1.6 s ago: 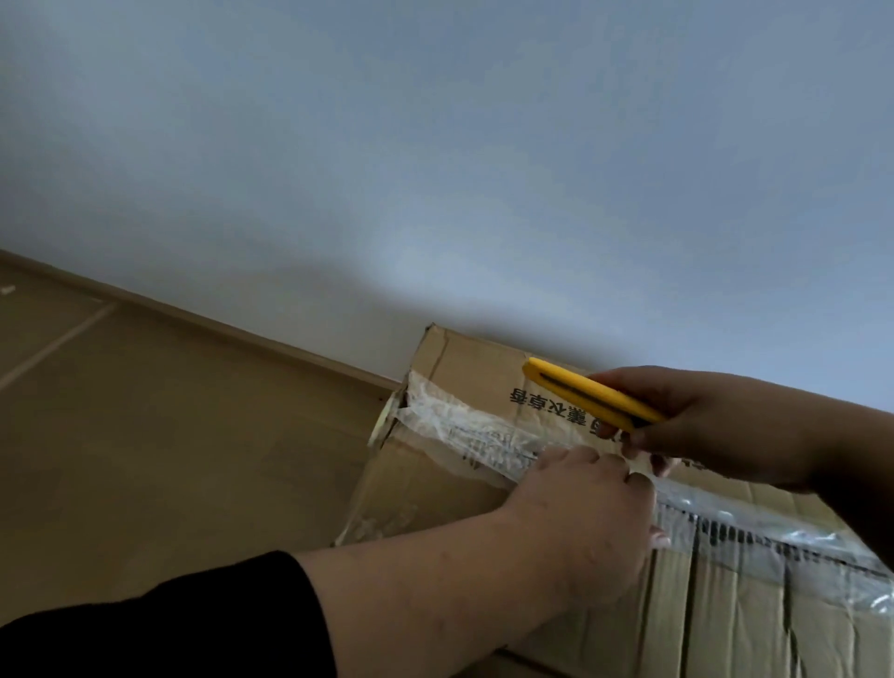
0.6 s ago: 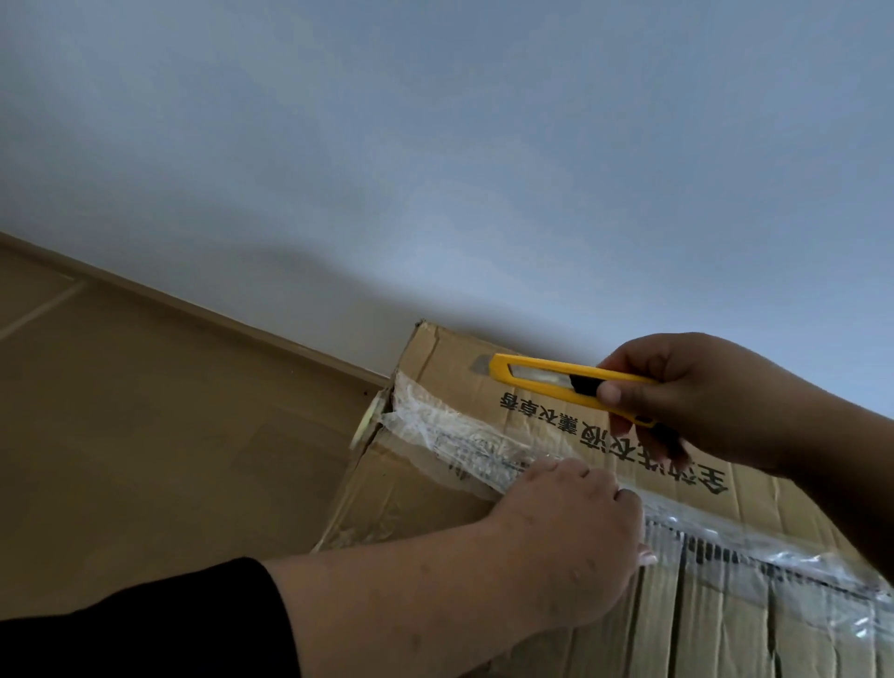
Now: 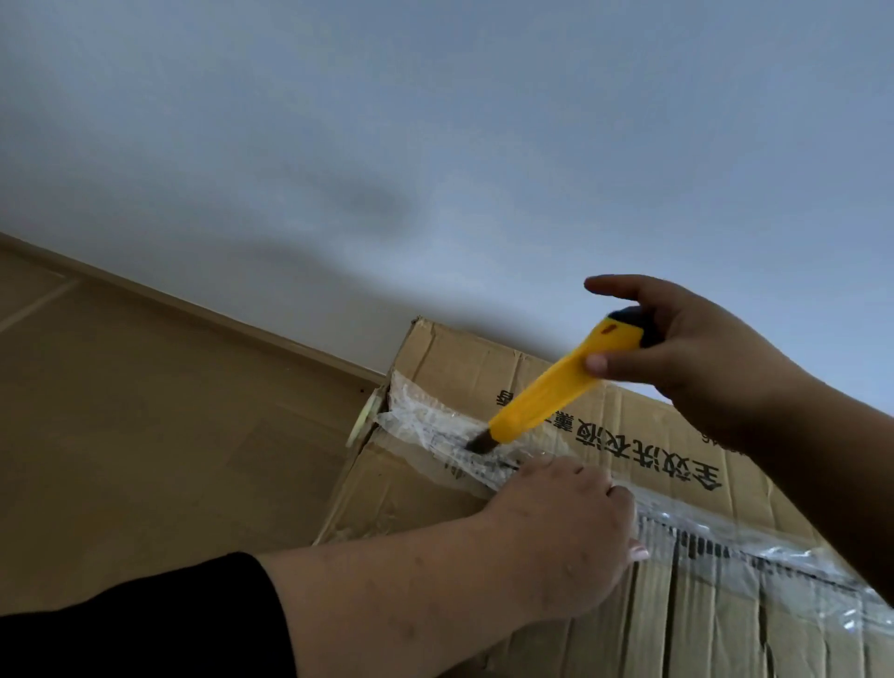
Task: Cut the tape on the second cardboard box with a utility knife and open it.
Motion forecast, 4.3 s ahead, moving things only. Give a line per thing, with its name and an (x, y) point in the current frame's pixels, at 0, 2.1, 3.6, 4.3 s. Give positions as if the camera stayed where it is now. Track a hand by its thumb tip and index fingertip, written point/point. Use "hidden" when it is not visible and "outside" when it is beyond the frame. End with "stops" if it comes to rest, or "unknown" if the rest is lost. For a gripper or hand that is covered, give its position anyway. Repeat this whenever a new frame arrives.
yellow utility knife: (566, 379) hidden (579, 338) (443, 392)

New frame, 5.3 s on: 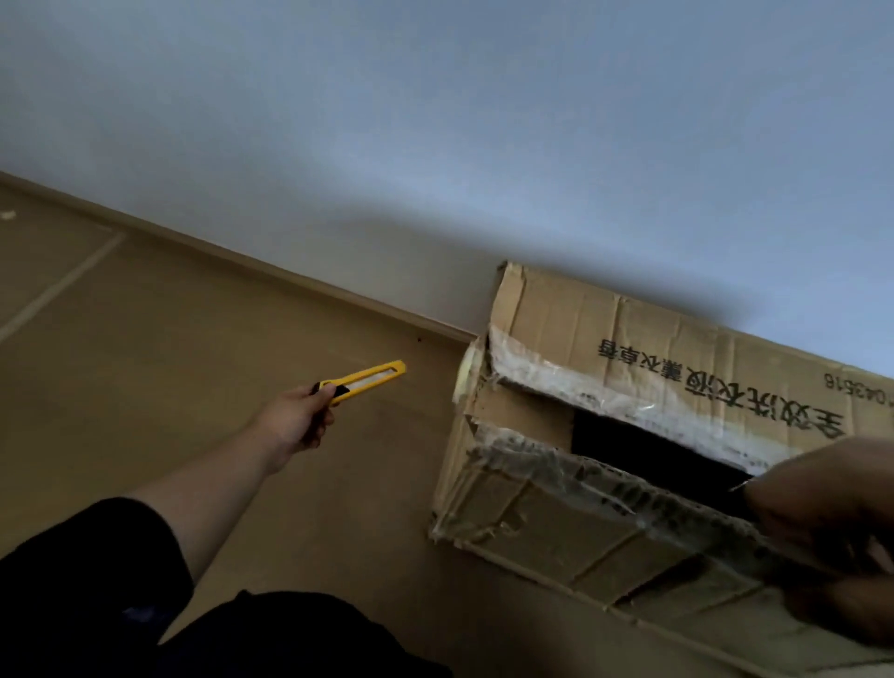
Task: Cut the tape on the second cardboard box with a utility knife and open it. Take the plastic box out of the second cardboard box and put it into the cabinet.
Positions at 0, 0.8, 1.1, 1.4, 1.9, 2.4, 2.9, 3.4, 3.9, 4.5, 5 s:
large laundry detergent cardboard box: hidden hidden hidden (757, 564) (738, 530) (795, 561) (891, 613) (710, 570) (732, 580) (763, 544) (763, 544)
clear plastic box: hidden (580, 519) (580, 519) (580, 519) (580, 519) (580, 519) (580, 519) (580, 519) (580, 519) (564, 565) (566, 556)

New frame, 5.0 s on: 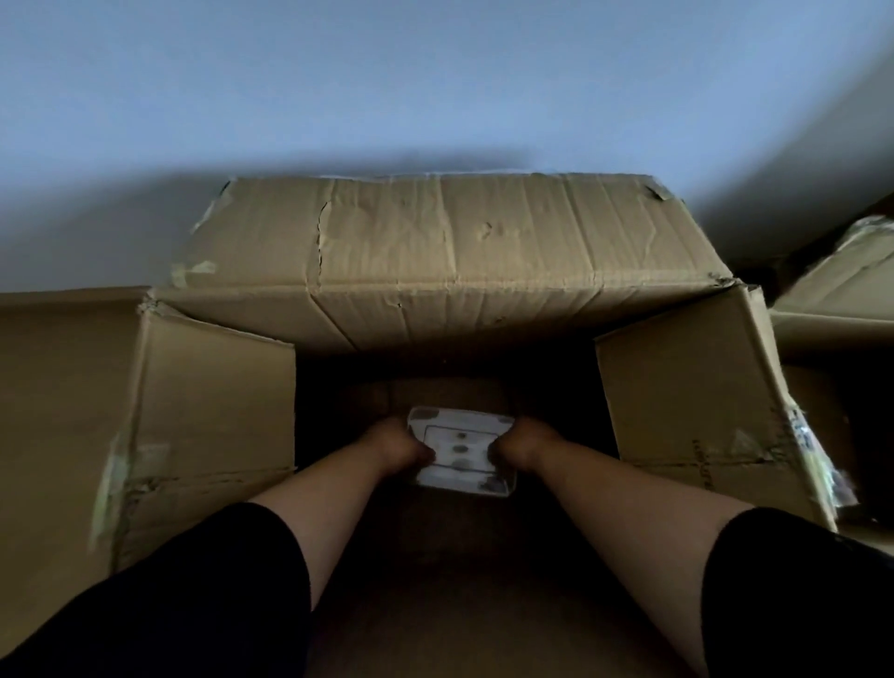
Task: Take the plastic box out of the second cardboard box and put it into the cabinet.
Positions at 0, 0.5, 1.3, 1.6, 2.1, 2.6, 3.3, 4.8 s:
clear plastic box: (461, 450) (459, 424) hidden hidden hidden hidden hidden hidden
left hand: (435, 466)/(425, 438) (448, 443)/(414, 422) unknown
right hand: (495, 455)/(504, 426) (497, 422)/(557, 380) unknown

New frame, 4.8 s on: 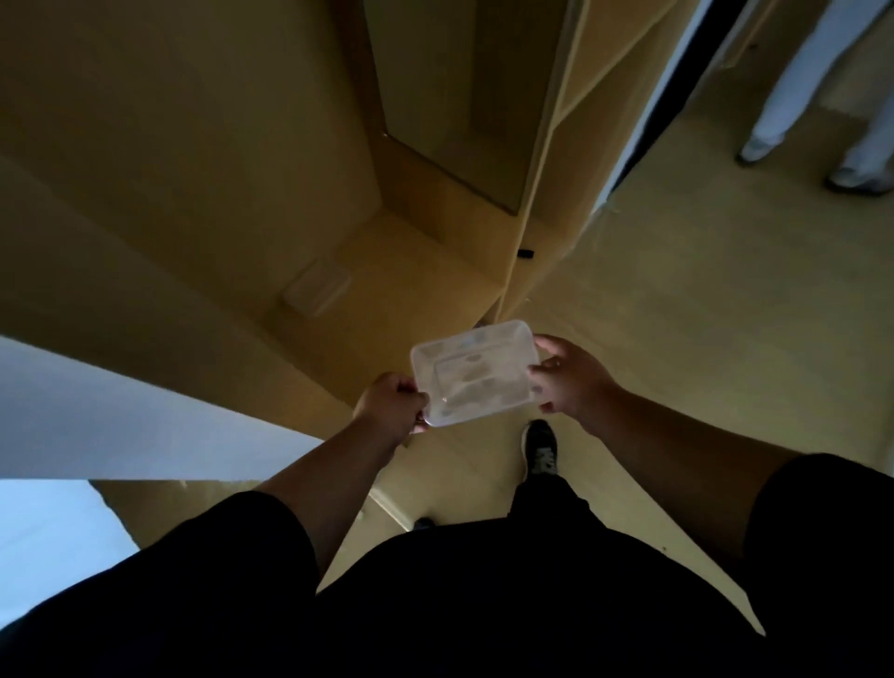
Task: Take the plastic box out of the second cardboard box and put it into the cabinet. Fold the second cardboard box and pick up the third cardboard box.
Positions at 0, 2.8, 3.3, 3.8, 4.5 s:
clear plastic box: (476, 372) (280, 263) (280, 263) (280, 263) hidden

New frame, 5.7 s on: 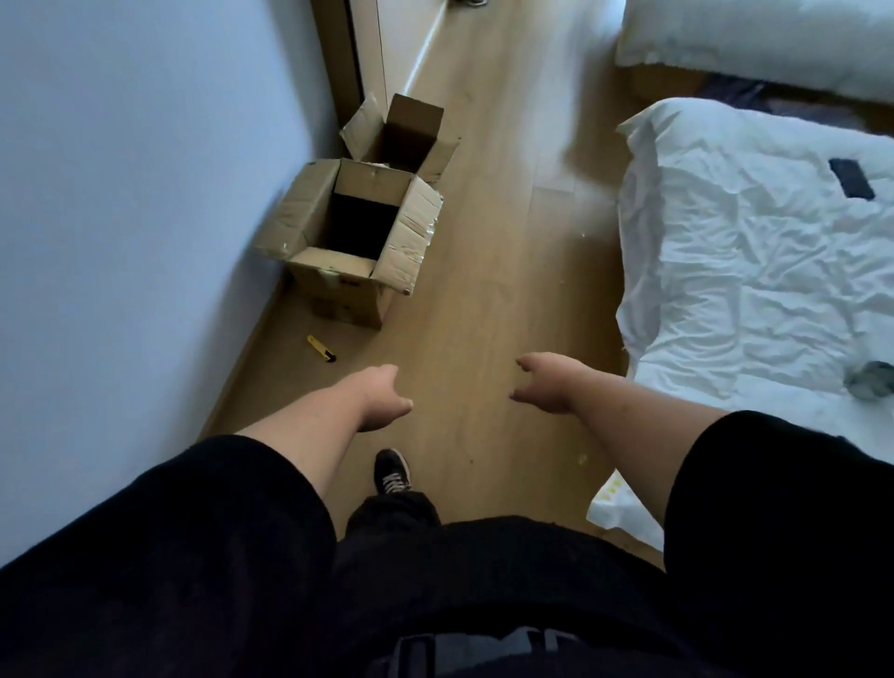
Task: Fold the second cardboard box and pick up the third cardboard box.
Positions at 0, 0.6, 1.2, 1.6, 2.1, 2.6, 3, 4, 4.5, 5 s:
large laundry detergent cardboard box: (353, 238) (353, 238) (353, 238) (353, 238) (353, 238) (353, 238) (359, 234) (369, 240) (370, 252) (379, 237)
left hand: (413, 399)/(392, 362) (376, 244)/(366, 231) (421, 182)/(402, 184) (401, 182)/(382, 187) (387, 181)/(372, 193) (404, 231)/(382, 237) (385, 252)/(380, 266) (404, 259)/(396, 272) (390, 269)/(382, 273) (374, 226)/(368, 247)
right hand: (509, 392)/(521, 356) (482, 239)/(486, 216) (503, 145)/(482, 133) (465, 142)/(442, 139) (445, 138)/(422, 143) (432, 192)/(408, 192) (411, 220)/(393, 210) (417, 223)/(410, 223) (401, 226)/(402, 225) (407, 186)/(406, 189)

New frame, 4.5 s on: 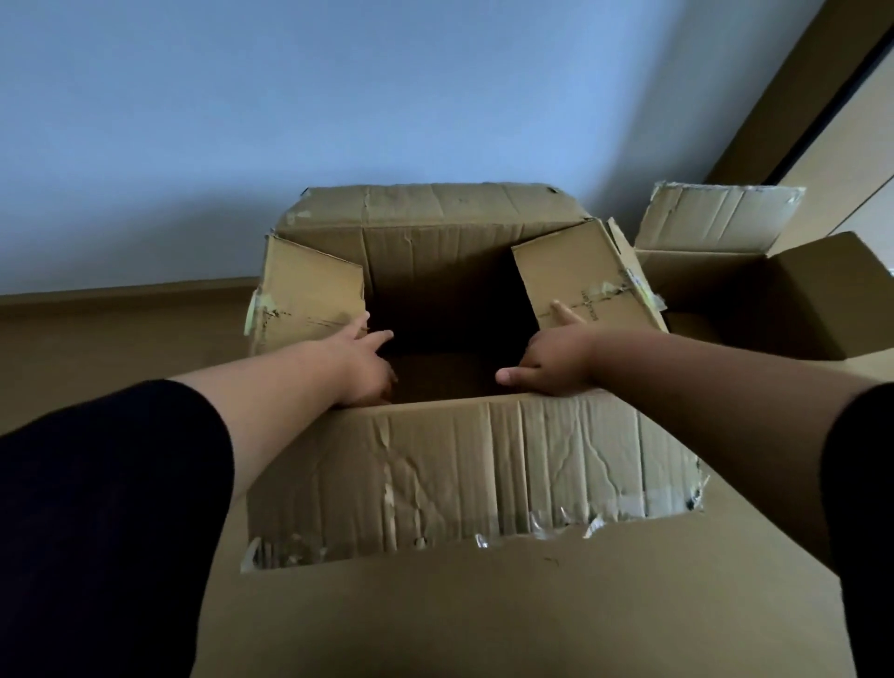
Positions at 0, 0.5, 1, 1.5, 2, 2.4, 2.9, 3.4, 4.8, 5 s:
large laundry detergent cardboard box: (458, 356) (455, 343) (456, 361) (430, 357) (433, 343) (443, 337) (441, 376) (462, 431) hidden (465, 367)
left hand: (383, 406)/(384, 396) (310, 258)/(284, 294) (239, 431)/(225, 358) (257, 478)/(224, 402) (276, 463)/(253, 457) (268, 388)/(258, 378) (168, 251)/(163, 251) (269, 280)/(251, 326) unknown
right hand: (495, 372)/(524, 379) (591, 311)/(593, 321) (695, 350)/(686, 290) (598, 369)/(605, 301) (606, 451)/(605, 411) (607, 363)/(612, 349) (676, 221)/(671, 247) (622, 253)/(647, 293) unknown

